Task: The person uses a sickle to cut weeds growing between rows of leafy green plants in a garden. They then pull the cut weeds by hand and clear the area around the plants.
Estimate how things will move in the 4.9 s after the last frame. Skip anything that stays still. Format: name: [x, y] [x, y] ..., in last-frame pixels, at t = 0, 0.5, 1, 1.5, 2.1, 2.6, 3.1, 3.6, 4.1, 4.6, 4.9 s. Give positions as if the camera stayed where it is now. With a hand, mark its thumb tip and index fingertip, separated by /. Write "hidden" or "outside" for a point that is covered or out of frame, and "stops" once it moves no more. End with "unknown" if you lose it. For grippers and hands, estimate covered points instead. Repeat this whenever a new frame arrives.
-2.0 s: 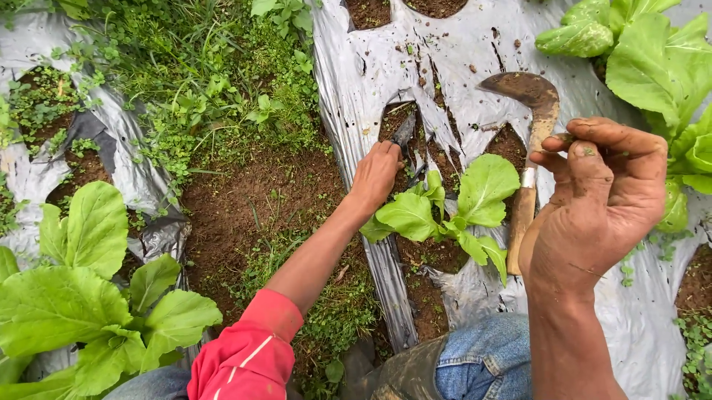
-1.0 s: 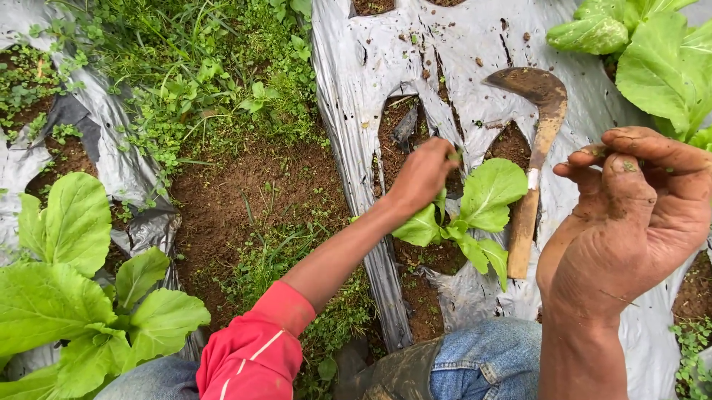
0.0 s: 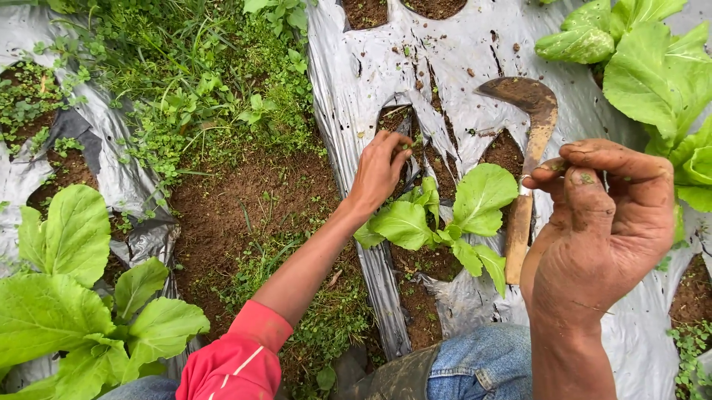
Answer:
torn scrap of dark plastic mulch: [405, 129] [405, 129] [404, 120] [405, 113] [374, 212] outside outside outside outside outside outside
small muddy plant piece: [554, 164] [549, 171] [539, 169] [525, 178] [393, 249] [313, 292] [318, 276] [331, 269] [311, 284] [322, 262] [323, 261]
left hand: [407, 155]/[413, 146] [430, 157]/[433, 152] [398, 115]/[395, 108] [410, 108]/[402, 104] [358, 161]/[353, 158] [308, 295]/[311, 291] [309, 286]/[311, 281] [288, 265]/[294, 270] [325, 320]/[329, 279] [320, 275]/[324, 255] [324, 276]/[326, 255]
right hand: [577, 173]/[591, 165] [571, 176]/[587, 171] [562, 172]/[570, 168] [548, 180]/[548, 172] [413, 203]/[408, 179] [308, 296]/[301, 285] [322, 279]/[321, 286] [317, 280]/[314, 290] [319, 284]/[313, 274] [332, 271]/[318, 255] [330, 273]/[319, 252]

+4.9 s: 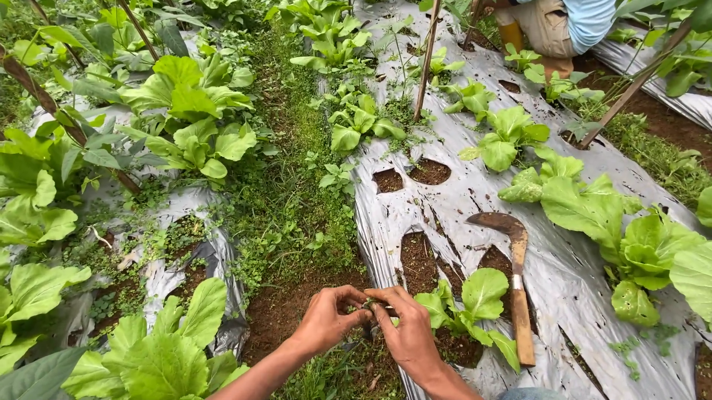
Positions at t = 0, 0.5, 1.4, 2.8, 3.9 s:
torn scrap of dark plastic mulch: [363, 344] [358, 379] stops
small muddy plant piece: [368, 304] [369, 301] [357, 342] hidden hidden
left hand: [368, 317]/[369, 304] [364, 303]/[362, 295] [351, 348]/[342, 355] [345, 363]/[346, 359] [347, 363]/[347, 354]
right hand: [373, 309]/[366, 296] [364, 317]/[363, 295] [378, 357]/[364, 350] [369, 349]/[362, 334] [370, 347]/[362, 335]

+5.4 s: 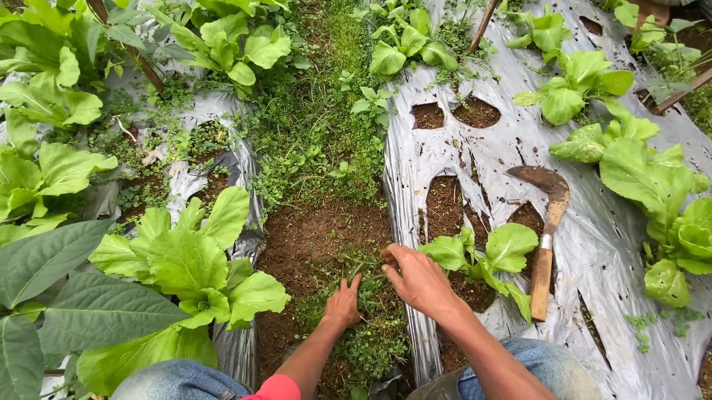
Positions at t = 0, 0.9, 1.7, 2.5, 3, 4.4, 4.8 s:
bunch of loose green weeds: [365, 328] [362, 325] [351, 324] [353, 308] stops
left hand: [354, 315]/[358, 272] [353, 313]/[344, 292] [322, 315]/[324, 309] [337, 298]/[331, 280] [333, 302]/[329, 282] [327, 287]/[324, 295] [350, 281]/[337, 282]
right hand: [384, 271]/[382, 259] [385, 271]/[384, 261] [379, 277]/[380, 264] [374, 282]/[374, 269] [373, 282]/[373, 268] [347, 306]/[347, 290] [348, 317]/[362, 279]

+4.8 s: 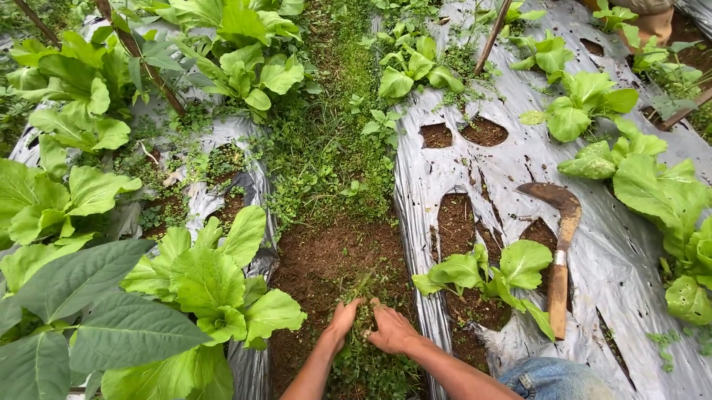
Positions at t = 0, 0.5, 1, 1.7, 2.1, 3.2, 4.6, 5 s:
left hand: [362, 300]/[349, 301] [341, 305]/[336, 310] [357, 302]/[335, 289] [335, 293]/[339, 309] [354, 289]/[353, 294] [365, 290]/[361, 293] [366, 285]/[358, 290] [364, 293]/[361, 293]
right hand: [361, 337]/[375, 298] [355, 330]/[354, 306] [371, 317]/[373, 293] [362, 325]/[357, 322] [361, 335]/[372, 299] [368, 314]/[370, 327] [371, 305]/[373, 294] [370, 312]/[370, 301]

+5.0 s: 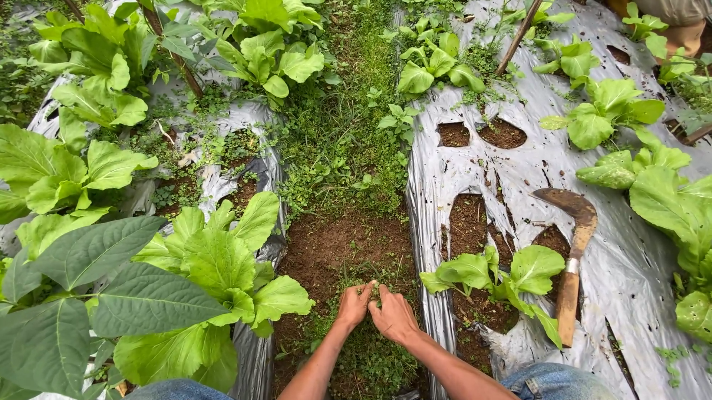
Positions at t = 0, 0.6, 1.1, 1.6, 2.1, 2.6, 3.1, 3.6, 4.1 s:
left hand: [371, 287]/[367, 286] [344, 284]/[339, 287] [380, 288]/[364, 281] [382, 289]/[378, 281] [370, 282]/[369, 282] [368, 281]/[362, 277] [374, 284]/[376, 288] [365, 276]/[360, 279] [371, 278]/[369, 296]
right hand: [376, 306]/[377, 294] [369, 302]/[370, 295] [380, 298]/[384, 289] [383, 297]/[391, 276] [377, 294]/[384, 279] [379, 296]/[378, 289] [375, 299]/[377, 280] [361, 293]/[375, 277] [369, 302]/[373, 285]

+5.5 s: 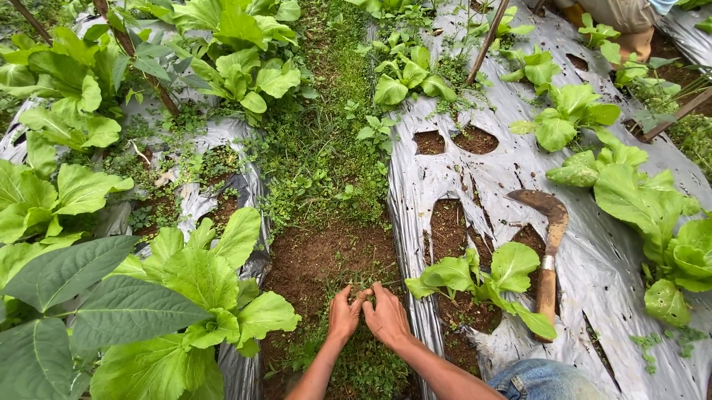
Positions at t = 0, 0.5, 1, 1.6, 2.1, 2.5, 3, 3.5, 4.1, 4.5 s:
left hand: [357, 302]/[353, 289] [361, 298]/[358, 293] [365, 292]/[351, 290] [364, 298]/[354, 289] [366, 292]/[351, 284] [366, 291]/[353, 282] [363, 293]/[357, 283] [362, 290]/[356, 283] [365, 288]/[368, 287] [369, 300]/[355, 292]

